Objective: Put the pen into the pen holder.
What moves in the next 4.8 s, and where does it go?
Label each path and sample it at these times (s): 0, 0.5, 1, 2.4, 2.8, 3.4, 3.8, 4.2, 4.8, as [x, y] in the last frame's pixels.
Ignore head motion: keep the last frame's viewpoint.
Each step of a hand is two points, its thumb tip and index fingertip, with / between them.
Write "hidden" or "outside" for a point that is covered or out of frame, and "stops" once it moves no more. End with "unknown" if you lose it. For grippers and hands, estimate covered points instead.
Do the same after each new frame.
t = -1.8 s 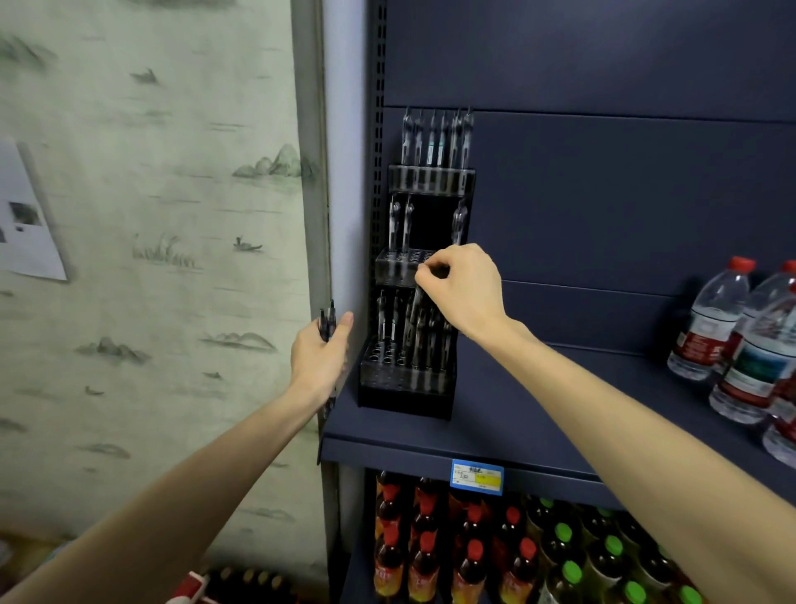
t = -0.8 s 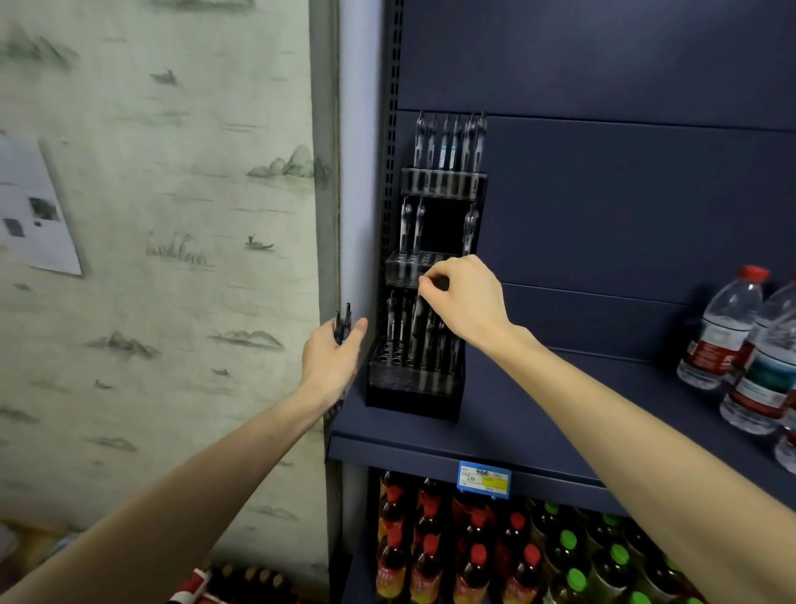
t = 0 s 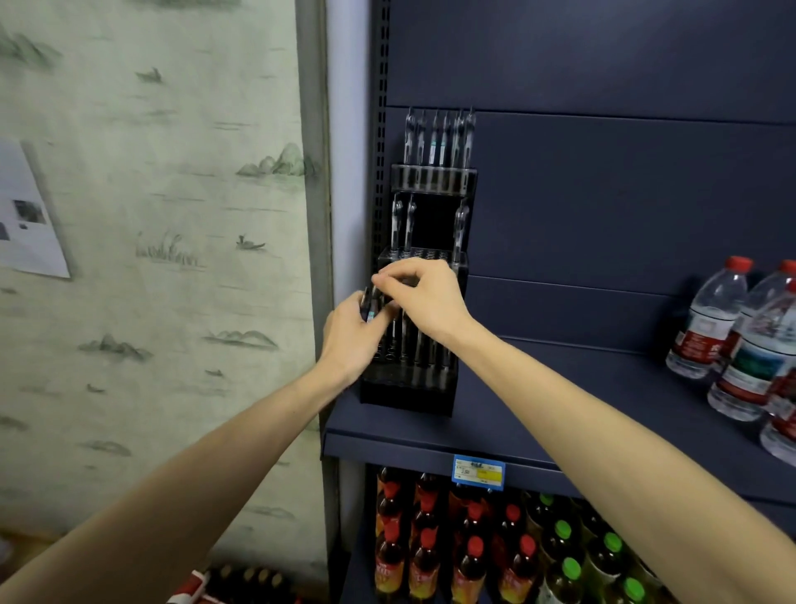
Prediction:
black gel pen: [369, 303] [405, 307] [414, 316] hidden hidden hidden hidden hidden hidden
black gel pen: hidden hidden hidden [357, 316] [380, 277] [402, 314] [406, 333] stops
black gel pen: [364, 311] [346, 307] [342, 322] [352, 322] [348, 325] [342, 329] [356, 293] [380, 298] [380, 322]
left hand: [398, 301]/[377, 320] [348, 307]/[349, 311] [347, 304]/[350, 306] [372, 315]/[378, 320] [366, 318]/[364, 312] [351, 299]/[345, 296] [352, 269]/[346, 261] [378, 275]/[373, 265] [388, 296]/[385, 288]
right hand: [380, 274]/[376, 279] [420, 257]/[415, 267] [427, 267]/[422, 274] [368, 297]/[367, 300] [411, 234]/[408, 241] [407, 268]/[407, 273] [406, 281]/[400, 283] [442, 276]/[433, 277] [441, 284]/[433, 284]

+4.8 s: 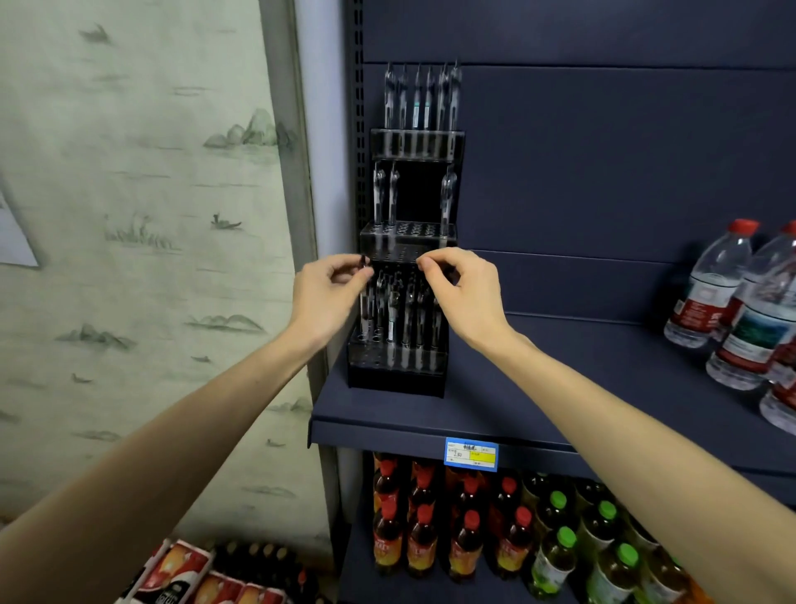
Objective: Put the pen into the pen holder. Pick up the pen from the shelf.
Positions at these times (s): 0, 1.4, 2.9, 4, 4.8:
left hand: [371, 274]/[369, 266] outside outside outside outside
right hand: [428, 260]/[418, 260] outside outside outside outside

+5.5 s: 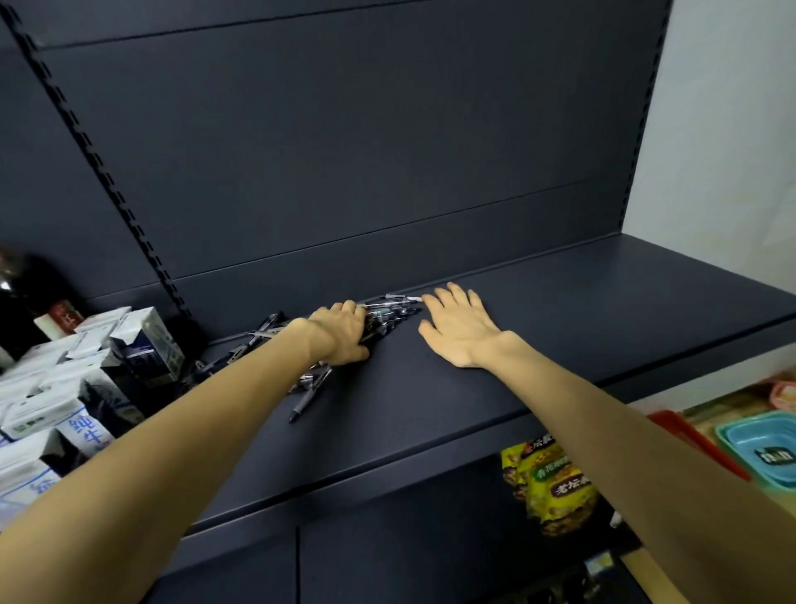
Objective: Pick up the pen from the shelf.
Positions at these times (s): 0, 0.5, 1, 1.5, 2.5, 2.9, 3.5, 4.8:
large bunch of black pens: [363, 320] [372, 319] [373, 316] [363, 269] [312, 283] [289, 284] [305, 291] [309, 301]
small bunch of black pens: hidden hidden hidden [368, 323] [368, 323] [334, 324] [361, 331] [343, 334]
left hand: [367, 349]/[356, 315] [362, 329]/[363, 316] [382, 325]/[366, 322] [365, 282]/[359, 274] [308, 296]/[292, 295] [282, 296]/[266, 295] [298, 302]/[282, 301] [302, 312]/[285, 311]
right hand: [425, 320]/[428, 294] [427, 331]/[432, 304] [444, 328]/[451, 301] [445, 329]/[454, 300] [377, 335]/[383, 316] [379, 329]/[380, 318] [399, 336]/[410, 314] [374, 347]/[402, 341]

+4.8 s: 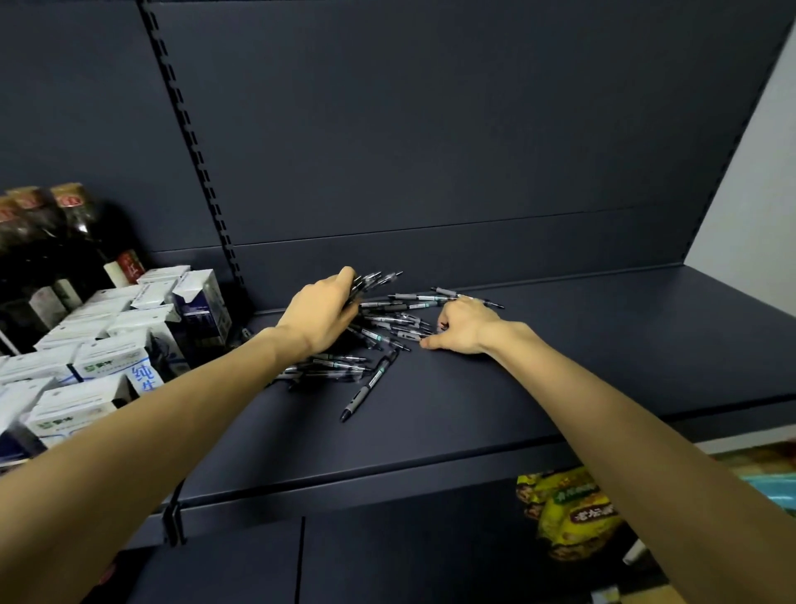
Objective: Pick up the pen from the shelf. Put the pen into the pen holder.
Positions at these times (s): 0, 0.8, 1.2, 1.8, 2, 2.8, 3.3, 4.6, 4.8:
large bunch of black pens: [358, 286] [347, 286] [362, 289] [379, 299] [363, 277] outside outside hidden hidden
small bunch of black pens: [423, 328] [418, 323] [448, 334] [494, 357] [493, 337] hidden hidden outside hidden
left hand: [357, 297]/[341, 294] [347, 298]/[331, 295] [360, 302]/[344, 298] [377, 309]/[359, 306] [363, 288]/[344, 288] outside outside unknown
right hand: [422, 343]/[449, 341] [433, 328]/[439, 311] [459, 339]/[467, 325] [471, 346]/[493, 342] [473, 323]/[491, 323] outside outside outside outside

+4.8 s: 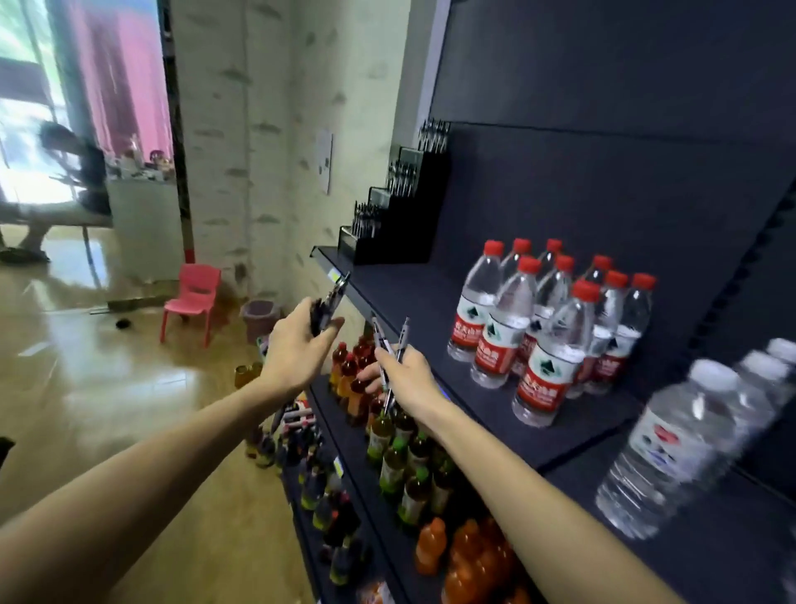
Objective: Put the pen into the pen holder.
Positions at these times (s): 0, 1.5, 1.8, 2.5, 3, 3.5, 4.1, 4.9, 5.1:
large bunch of black pens: [322, 314] [326, 204] stops
small bunch of black pens: [391, 361] [375, 226] [377, 233] [379, 244] [374, 249] [376, 244] [372, 248] [337, 227] [333, 227]
left hand: [334, 314]/[315, 325] [336, 206]/[325, 208] [338, 211]/[329, 211] [340, 213]/[330, 214] [338, 212]/[326, 213] [336, 212]/[327, 215] [335, 210]/[329, 215] [336, 205]/[337, 208] [337, 210]/[337, 211]
right hand: [380, 347]/[378, 353] [373, 226]/[371, 240] [373, 230]/[370, 248] [374, 242]/[373, 250] [375, 257]/[370, 240] [373, 245]/[371, 241] [365, 241]/[392, 238] [334, 227]/[334, 229] [329, 228]/[330, 229]

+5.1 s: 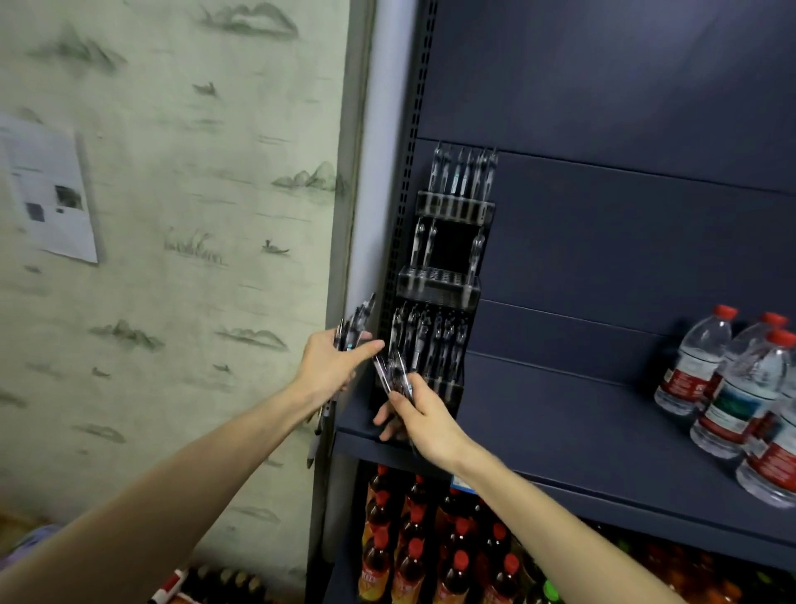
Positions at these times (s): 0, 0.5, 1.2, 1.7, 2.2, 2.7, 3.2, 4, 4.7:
large bunch of black pens: [343, 341] [331, 345] [310, 360] [309, 365] [298, 366] [298, 365] [304, 368] [304, 373] [311, 365]
small bunch of black pens: [399, 384] [403, 394] [424, 385] [443, 352] [433, 300] [419, 298] [422, 301] [423, 304] [421, 291]
left hand: [378, 343]/[368, 344] [354, 340]/[351, 346] [331, 354]/[326, 363] [329, 361]/[329, 366] [317, 364]/[309, 376] [319, 363]/[312, 375] [324, 366]/[316, 375] [323, 370]/[317, 378] [330, 364]/[326, 371]
right hand: [394, 392]/[387, 389] [404, 405]/[399, 408] [405, 380]/[410, 408] [433, 341]/[450, 360] [421, 297]/[438, 293] [410, 298]/[426, 309] [407, 298]/[428, 314] [416, 302]/[418, 317] [418, 278]/[426, 287]

